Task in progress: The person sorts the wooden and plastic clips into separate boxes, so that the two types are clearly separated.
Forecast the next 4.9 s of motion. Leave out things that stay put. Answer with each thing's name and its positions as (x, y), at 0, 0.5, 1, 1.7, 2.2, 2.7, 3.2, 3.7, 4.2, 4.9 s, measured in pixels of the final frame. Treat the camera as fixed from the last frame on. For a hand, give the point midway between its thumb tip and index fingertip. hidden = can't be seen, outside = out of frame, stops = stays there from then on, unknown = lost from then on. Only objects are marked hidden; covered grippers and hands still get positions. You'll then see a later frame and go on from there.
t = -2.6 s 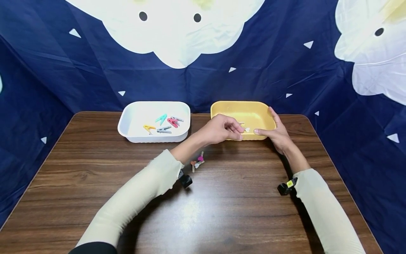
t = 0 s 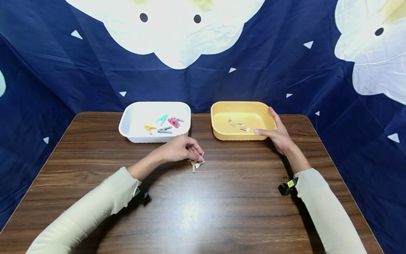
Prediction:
wooden clip with orange heart: (193, 167) (193, 167) (193, 167) (194, 166) (195, 165) (199, 162) (206, 155) (211, 148) (217, 141) (227, 135)
left hand: (195, 159) (190, 164) (185, 172) (188, 175) (185, 170) (189, 165) (196, 158) (201, 151) (207, 143) (218, 136)

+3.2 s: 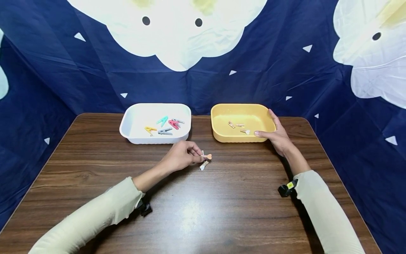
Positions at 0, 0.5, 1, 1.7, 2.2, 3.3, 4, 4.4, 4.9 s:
wooden clip with orange heart: (206, 157) (211, 149) (217, 143) (227, 137) (232, 130) (240, 121) hidden hidden hidden
left hand: (196, 159) (201, 152) (208, 145) (218, 138) (224, 132) (232, 123) (231, 123) (229, 125) (222, 132)

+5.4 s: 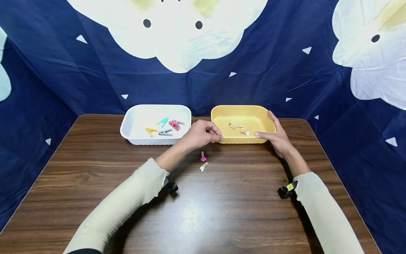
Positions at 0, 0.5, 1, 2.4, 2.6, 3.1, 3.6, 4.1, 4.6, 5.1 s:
wooden clip with pink heart: (203, 157) (203, 157) (203, 157) (204, 157) (205, 157) (206, 155) (211, 152) (217, 151) (224, 144) (227, 135)
left hand: (216, 139) (207, 147) (200, 152) (198, 157) (198, 157) (198, 156) (202, 154) (209, 153) (215, 146) (218, 138)

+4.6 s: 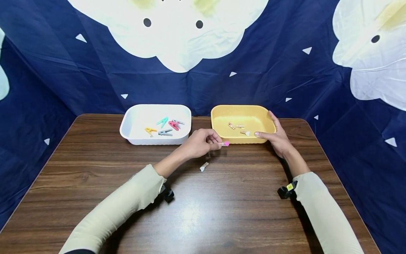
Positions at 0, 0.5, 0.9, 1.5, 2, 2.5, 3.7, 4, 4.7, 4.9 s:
wooden clip with pink heart: (224, 144) (227, 135) (229, 130) (235, 122) (238, 120) (243, 119) (247, 119) (248, 130) stops
left hand: (215, 146) (218, 138) (219, 132) (226, 125) (229, 122) (234, 121) (243, 119) (243, 120) (242, 125) (243, 126)

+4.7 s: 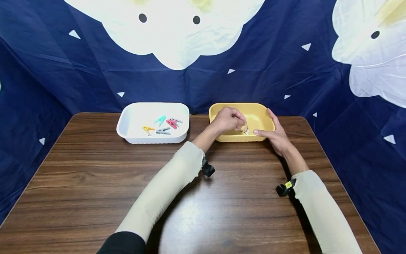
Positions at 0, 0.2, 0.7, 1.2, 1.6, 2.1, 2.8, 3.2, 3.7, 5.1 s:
left hand: (240, 123) (241, 124) (240, 125) (236, 129) (232, 135) (223, 143) (213, 152) (206, 156) (197, 162) (194, 167)

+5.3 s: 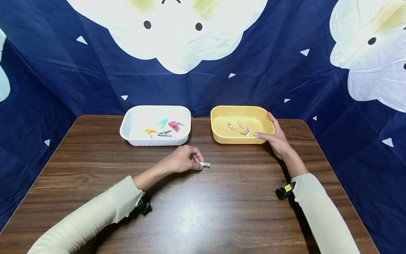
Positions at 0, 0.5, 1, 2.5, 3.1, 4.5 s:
wooden clip with white heart: (205, 164) (211, 155) (219, 143) (230, 125) (234, 124) hidden
left hand: (196, 167) (203, 158) (212, 146) (223, 126) (227, 124) (237, 118)

